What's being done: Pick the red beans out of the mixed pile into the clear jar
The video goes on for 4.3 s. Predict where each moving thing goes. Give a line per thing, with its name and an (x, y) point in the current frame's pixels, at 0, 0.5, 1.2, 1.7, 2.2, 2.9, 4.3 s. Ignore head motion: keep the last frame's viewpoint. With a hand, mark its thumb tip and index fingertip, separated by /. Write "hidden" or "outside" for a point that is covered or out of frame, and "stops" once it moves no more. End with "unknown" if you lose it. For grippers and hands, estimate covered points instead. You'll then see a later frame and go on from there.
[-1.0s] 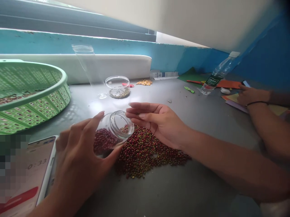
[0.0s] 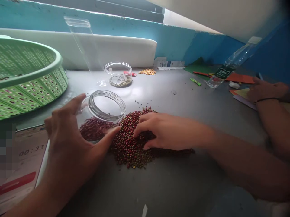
left hand: (119, 129)/(82, 95) (120, 129)/(85, 96) (118, 131)/(85, 97) (116, 130)/(85, 98) (116, 130)/(86, 97) (119, 131)/(87, 98) (121, 132)/(89, 98)
right hand: (145, 148)/(134, 141) (134, 132)/(129, 133) (136, 128)/(126, 128) (134, 131)/(126, 127) (129, 125)/(128, 129) (133, 129)/(126, 128) (141, 135)/(133, 140)

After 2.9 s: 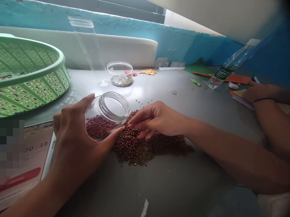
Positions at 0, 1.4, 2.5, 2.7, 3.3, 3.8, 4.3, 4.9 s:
clear round jar with red beans: (107, 116) (108, 116) (109, 118) (111, 118) (113, 120) (123, 123) (127, 128) (116, 125)
left hand: (122, 129)/(91, 96) (124, 130)/(93, 96) (123, 131)/(96, 96) (122, 131)/(99, 97) (122, 131)/(102, 98) (130, 134)/(113, 100) (136, 137)/(118, 106) (127, 135)/(106, 101)
right hand: (135, 127)/(128, 126) (143, 133)/(135, 137) (138, 115)/(134, 111) (139, 114)/(134, 108) (143, 107)/(136, 98) (147, 98)/(137, 88) (144, 104)/(136, 86) (148, 95)/(142, 89)

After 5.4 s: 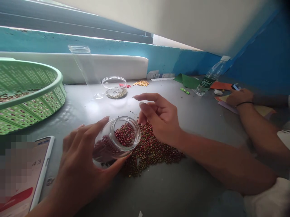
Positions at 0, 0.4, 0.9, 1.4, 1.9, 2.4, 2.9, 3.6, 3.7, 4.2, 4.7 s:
clear round jar with red beans: (116, 142) (107, 135) (104, 133) (104, 133) (104, 133) (102, 132) (104, 136) (113, 141) (112, 142) (112, 143) (104, 134)
left hand: (122, 150)/(107, 118) (122, 145)/(96, 114) (120, 145)/(91, 114) (118, 145)/(91, 114) (117, 145)/(90, 114) (117, 146)/(88, 115) (115, 146)/(90, 115) (122, 151)/(104, 118) (123, 153)/(106, 119) (126, 153)/(104, 120) (118, 148)/(91, 115)
right hand: (141, 105)/(135, 98) (143, 107)/(132, 101) (147, 157)/(141, 156) (133, 143)/(128, 144) (131, 130)/(127, 134) (129, 134)/(126, 134) (133, 125)/(130, 118) (120, 135)/(114, 139) (120, 134)/(113, 138) (124, 143)/(114, 136) (148, 134)/(144, 133)

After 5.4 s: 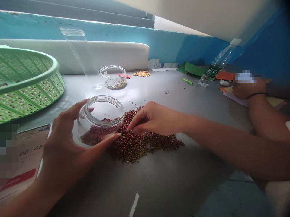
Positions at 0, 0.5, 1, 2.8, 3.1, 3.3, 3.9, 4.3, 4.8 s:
clear round jar with red beans: hidden hidden (102, 123) hidden (101, 123) (102, 124) (106, 126) (107, 126) (110, 127)
right hand: (136, 132)/(129, 133) (134, 122)/(130, 126) (141, 128)/(126, 126) (136, 123)/(128, 123) (136, 125)/(128, 119) (135, 119)/(130, 114) (137, 106)/(134, 104) (133, 102)/(132, 101) (131, 103)/(125, 99)

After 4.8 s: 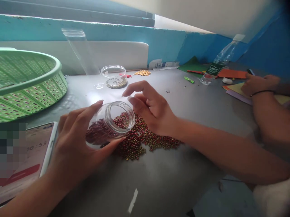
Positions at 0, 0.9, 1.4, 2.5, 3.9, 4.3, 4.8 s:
clear round jar with red beans: (109, 125) (100, 119) (99, 119) (102, 122) (104, 122) (101, 120) (101, 120)
left hand: (121, 138)/(101, 104) (114, 132)/(86, 99) (115, 131)/(86, 99) (117, 135)/(90, 102) (118, 135)/(91, 101) (117, 135)/(89, 101) (116, 134)/(89, 101)
right hand: (129, 101)/(123, 97) (135, 138)/(131, 143) (133, 119)/(130, 124) (132, 114)/(128, 110) (134, 114)/(129, 114) (142, 139)/(135, 141) (133, 121)/(127, 123)

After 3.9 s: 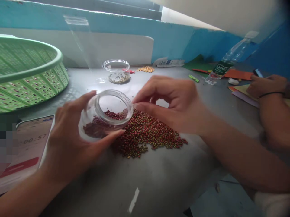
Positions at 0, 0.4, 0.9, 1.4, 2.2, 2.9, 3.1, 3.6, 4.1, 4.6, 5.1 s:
clear round jar with red beans: (105, 116) (103, 114) (103, 114) (105, 116) (116, 118) (87, 104) (84, 102) stops
left hand: (120, 131)/(92, 93) (118, 130)/(90, 92) (117, 129)/(91, 93) (118, 131)/(92, 93) (125, 131)/(106, 96) (103, 114)/(73, 94) (55, 125)/(40, 99) (29, 165)/(40, 143) (15, 205)/outside (26, 216)/(15, 190) (6, 194)/outside
right hand: (139, 109)/(133, 109) (144, 137)/(137, 138) (136, 117)/(130, 118) (137, 109)/(131, 111) (130, 125)/(117, 83) (132, 134)/(123, 122) (136, 129)/(126, 116) (139, 127)/(130, 113) (138, 129)/(127, 114) stops

